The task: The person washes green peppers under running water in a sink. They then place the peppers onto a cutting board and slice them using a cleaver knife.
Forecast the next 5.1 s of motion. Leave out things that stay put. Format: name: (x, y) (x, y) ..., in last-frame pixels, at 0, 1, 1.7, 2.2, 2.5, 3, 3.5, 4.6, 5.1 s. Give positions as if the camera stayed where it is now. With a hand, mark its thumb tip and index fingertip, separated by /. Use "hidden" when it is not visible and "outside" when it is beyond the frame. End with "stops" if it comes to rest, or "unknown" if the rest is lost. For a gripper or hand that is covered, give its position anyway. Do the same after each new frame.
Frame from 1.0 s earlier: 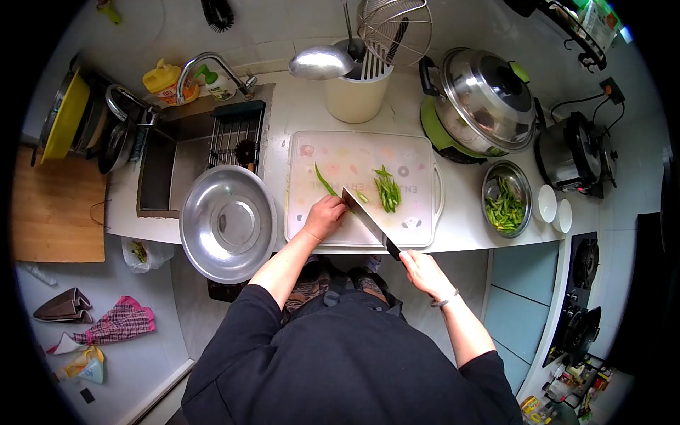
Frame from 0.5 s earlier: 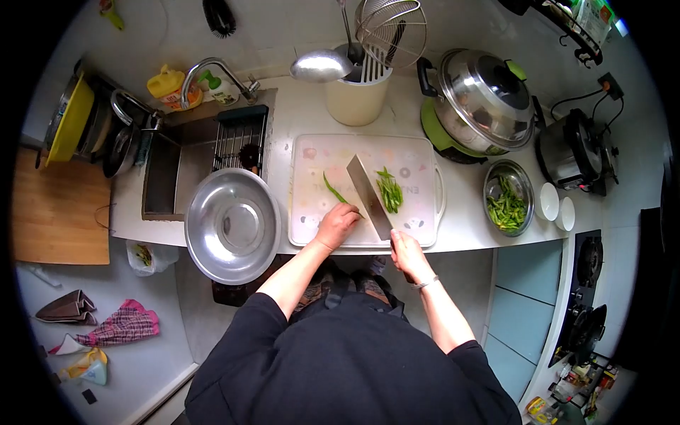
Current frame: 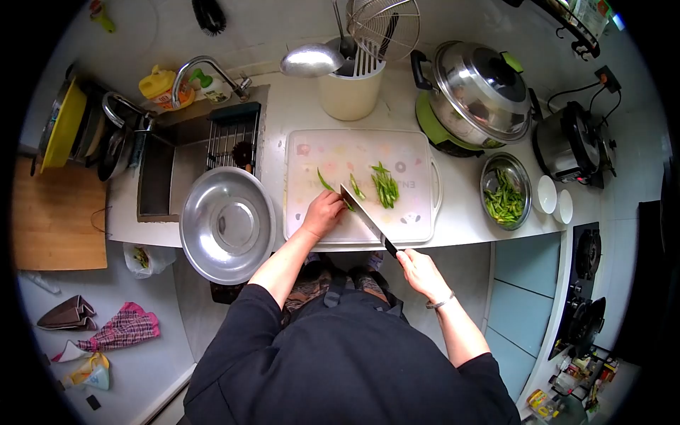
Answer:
cleaver with wooden handle: (369, 220) (365, 219) (366, 208) (361, 214) (361, 197) (360, 212) (357, 210) (358, 211) (353, 208)
long green pepper: (326, 184) (330, 187) (337, 195) (328, 187) (330, 188) (333, 191) (330, 189) stops
left hand: (343, 210)/(344, 206) (341, 211)/(342, 208) (338, 207)/(340, 202) (339, 208)/(340, 205) (341, 208)/(341, 204) (336, 207)/(338, 201) (335, 207)/(337, 202) (326, 201)/(330, 192) (327, 201)/(331, 193)
right hand: (399, 254)/(405, 265) (392, 254)/(397, 268) (394, 242)/(395, 261) (387, 247)/(392, 259) (382, 227)/(381, 246) (388, 246)/(395, 257) (384, 239)/(393, 251) (387, 237)/(399, 246) (379, 234)/(391, 242)

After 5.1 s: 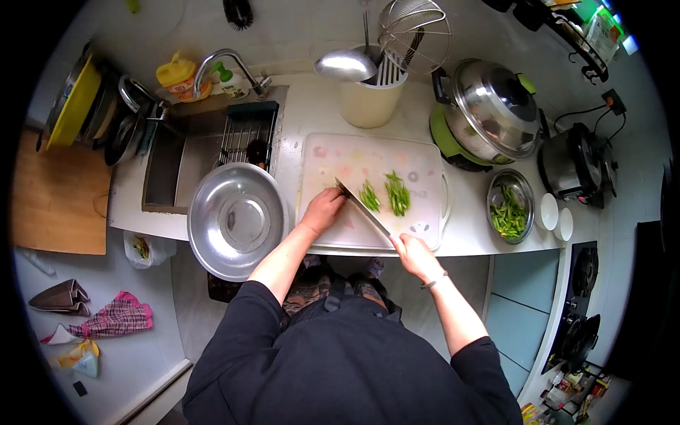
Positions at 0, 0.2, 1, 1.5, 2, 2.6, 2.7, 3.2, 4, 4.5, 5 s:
cleaver with wooden handle: (368, 212) (376, 205) (371, 218) (340, 210) (447, 208) (431, 207) (425, 207) (500, 223) (485, 239) (448, 251) (437, 212)
pile of sliced green pepper: (397, 194) (397, 194) (397, 194) (397, 194) (397, 194) (399, 190) (398, 193) (482, 199) hidden hidden hidden
small green pepper slice: hidden hidden hidden hidden hidden hidden hidden (405, 236) (405, 236) (412, 234) (403, 178)
left hand: (341, 204)/(346, 197) (341, 204)/(344, 197) (210, 259)/(207, 255) (129, 272)/(128, 275) (310, 205)/(307, 191) (407, 209)/(385, 171) (406, 208)/(387, 170) (483, 216)/(484, 180) (380, 181)/(374, 177) (412, 237)/(411, 234) (406, 185)/(404, 179)
right hand: (392, 239)/(402, 248) (396, 236)/(396, 252) (405, 240)/(405, 263) (373, 236)/(372, 258) (437, 255)/(443, 256) (432, 242)/(437, 244) (428, 243)/(432, 243) (482, 262)/(484, 263) (476, 279)/(476, 279) (437, 292)/(438, 293) (439, 256)/(447, 253)

